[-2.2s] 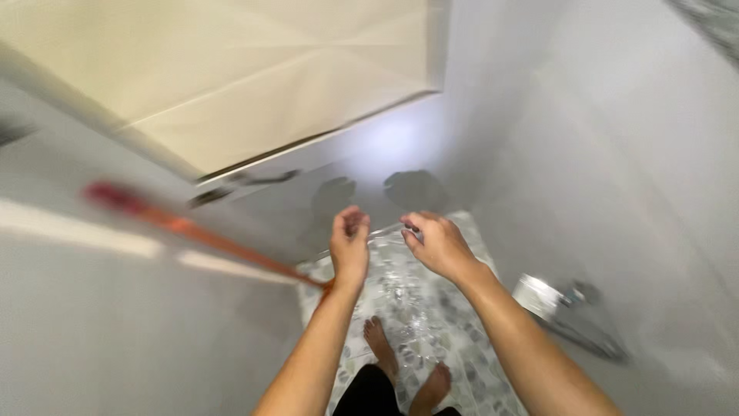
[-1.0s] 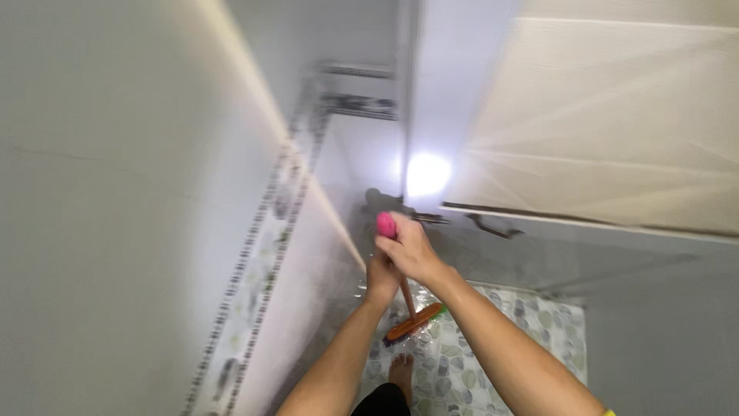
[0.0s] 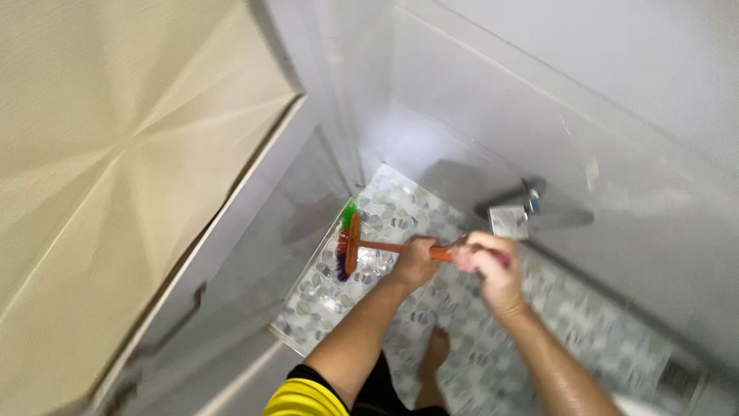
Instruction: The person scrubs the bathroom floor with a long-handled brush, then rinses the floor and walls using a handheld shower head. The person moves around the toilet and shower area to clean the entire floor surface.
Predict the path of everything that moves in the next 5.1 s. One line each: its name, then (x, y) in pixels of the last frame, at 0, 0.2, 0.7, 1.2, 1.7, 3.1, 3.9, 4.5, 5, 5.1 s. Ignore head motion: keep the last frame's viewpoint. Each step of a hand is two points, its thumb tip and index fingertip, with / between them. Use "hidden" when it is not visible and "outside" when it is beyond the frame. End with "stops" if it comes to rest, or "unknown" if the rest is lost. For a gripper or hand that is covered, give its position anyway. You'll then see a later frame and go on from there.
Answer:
orange long-handled floor brush with multicolored bristles: (402, 248) (445, 276) (436, 311) (529, 366) (541, 357) (505, 280) (511, 251) (494, 258) (488, 252) (497, 267)
left hand: (441, 253)/(440, 254) (486, 295)/(483, 293) (450, 334)/(455, 328) (533, 390)/(530, 384) (551, 392)/(545, 380) (518, 303)/(523, 299) (515, 282)/(517, 283) (510, 293)/(504, 290) (485, 279)/(485, 277) (497, 293)/(499, 286)
right hand: (473, 257)/(471, 267) (526, 305)/(525, 322) (520, 370)/(513, 374) outside outside (579, 341)/(570, 342) (627, 303)/(619, 319) (569, 319)/(556, 316) (586, 312)/(580, 326) (587, 320)/(582, 332)

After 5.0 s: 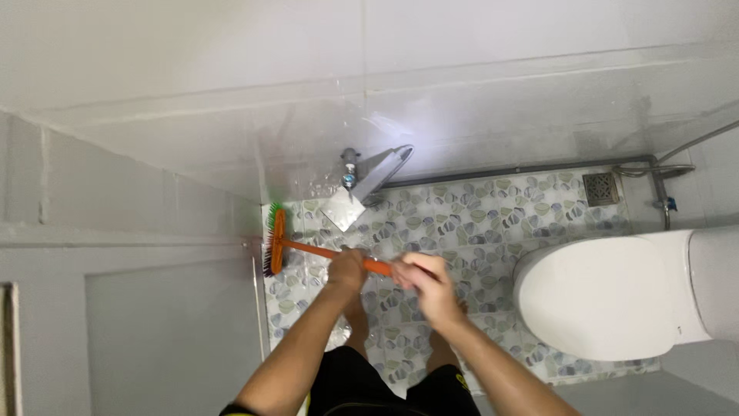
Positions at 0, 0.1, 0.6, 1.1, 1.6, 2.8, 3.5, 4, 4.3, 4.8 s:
orange long-handled floor brush with multicolored bristles: (331, 254) (350, 259) (452, 262) (504, 233) (453, 261) (372, 252) (329, 247) (400, 271) (354, 276) (515, 250)
left hand: (365, 265)/(366, 261) (383, 268)/(382, 260) (465, 274)/(465, 276) (529, 244)/(534, 238) (469, 273)/(467, 269) (411, 270)/(414, 259) (370, 257)/(371, 255) (437, 283)/(441, 280) (382, 282)/(382, 278) (544, 254)/(543, 245)
right hand: (402, 267)/(407, 284) (414, 269)/(417, 282) (587, 299)/(580, 308) (607, 260)/(594, 266) (560, 272)/(551, 275) (435, 275)/(423, 284) (391, 263)/(395, 283) (528, 311)/(512, 328) (434, 281)/(442, 300) (628, 226)/(620, 245)

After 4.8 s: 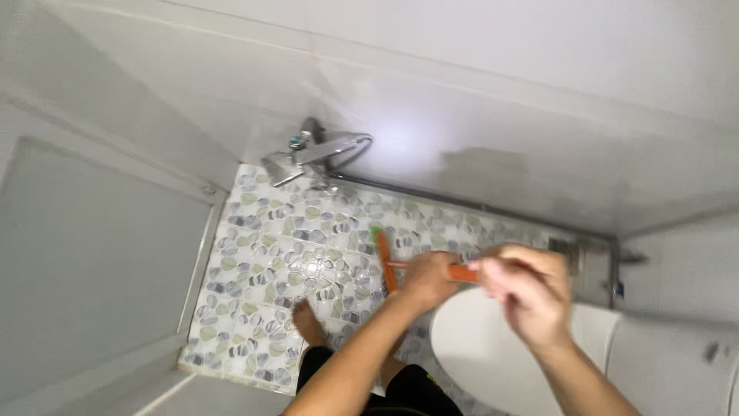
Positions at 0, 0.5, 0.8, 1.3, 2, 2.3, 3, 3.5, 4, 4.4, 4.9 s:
orange long-handled floor brush with multicolored bristles: (416, 267) (166, 260) (56, 295) (25, 337) (133, 397) (33, 391) outside outside outside outside outside
left hand: (454, 287)/(457, 280) (227, 236)/(225, 232) (124, 250)/(130, 246) (82, 277)/(88, 275) (159, 340)/(159, 338) (61, 317)/(58, 314) (60, 377)/(49, 383) (175, 389)/(170, 393) (50, 396)/(48, 403) (232, 375)/(241, 372) (30, 405)/(42, 400)
right hand: (495, 264)/(485, 281) (127, 254)/(165, 256) outside/(15, 292) outside outside outside outside outside outside outside outside

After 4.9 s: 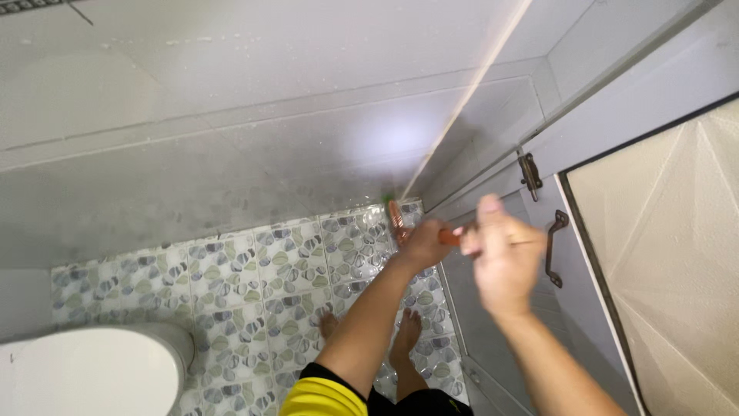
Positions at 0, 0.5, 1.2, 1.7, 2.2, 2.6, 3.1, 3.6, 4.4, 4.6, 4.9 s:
orange long-handled floor brush with multicolored bristles: (420, 233) (276, 262) (259, 262) (256, 259) (261, 239) (245, 302) (446, 324) (333, 309) (188, 294) (162, 328) (148, 250)
left hand: (452, 244)/(449, 246) (320, 270)/(322, 266) (310, 256)/(304, 265) (298, 262)/(296, 263) (316, 238)/(315, 239) (294, 296)/(297, 293) (471, 333)/(472, 332) (367, 315)/(370, 307) (253, 275)/(255, 274) (231, 304)/(232, 299) (219, 223)/(221, 221)
right hand: (497, 200)/(478, 248) (369, 242)/(365, 278) (293, 248)/(309, 286) (248, 279)/(280, 305) (263, 226)/(283, 270) (317, 280)/(329, 318) (492, 350)/(498, 394) (372, 352)/(388, 388) (201, 262)/(220, 288) (180, 279)/(194, 301) (105, 215)/(142, 235)

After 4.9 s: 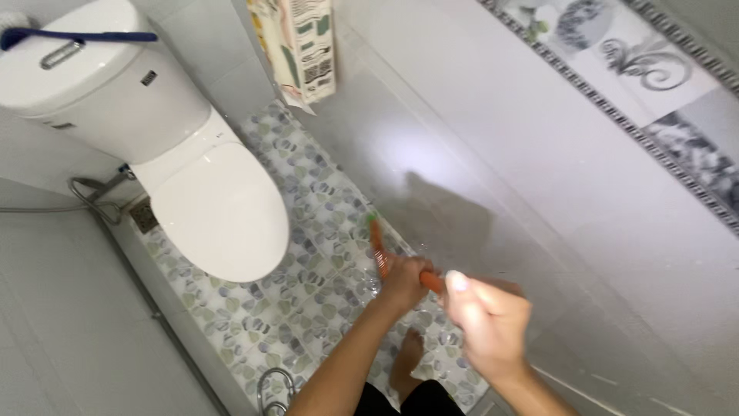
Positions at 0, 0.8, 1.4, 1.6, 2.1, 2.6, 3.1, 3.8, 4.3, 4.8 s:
orange long-handled floor brush with multicolored bristles: (398, 266) (367, 197) (265, 105) (239, 107) (213, 49) (192, 35) (205, 46) (209, 51) (217, 61) (238, 52)
left hand: (430, 278)/(432, 276) (397, 208)/(395, 211) (313, 138)/(317, 134) (278, 119)/(276, 110) (268, 71)/(265, 63) (244, 67)/(246, 65) (252, 64)/(248, 65) (255, 76)/(255, 84) (259, 85)/(260, 86) (285, 84)/(286, 90)
right hand: (457, 284)/(454, 318) (381, 168)/(387, 205) (264, 57)/(268, 98) (234, 75)/(243, 107) outside/(179, 20) outside outside/(201, 1) (212, 1)/(215, 16) (224, 14)/(222, 24) (214, 4)/(211, 16)

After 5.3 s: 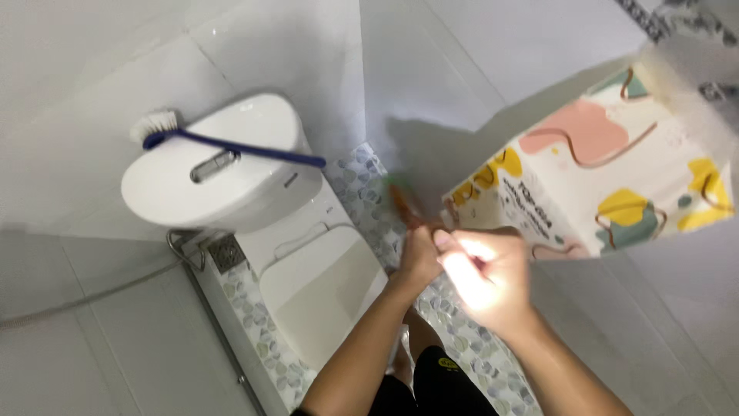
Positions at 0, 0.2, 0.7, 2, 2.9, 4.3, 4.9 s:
orange long-handled floor brush with multicolored bristles: (415, 223) (416, 264) (461, 312) outside outside outside outside
left hand: (453, 239)/(442, 227) (449, 272)/(446, 269) (493, 308)/(490, 304) outside outside/(262, 415) (251, 398)/(255, 395) (206, 352)/(212, 347)
right hand: (447, 245)/(451, 273) (434, 258)/(437, 290) (504, 343)/(506, 364) outside outside outside outside

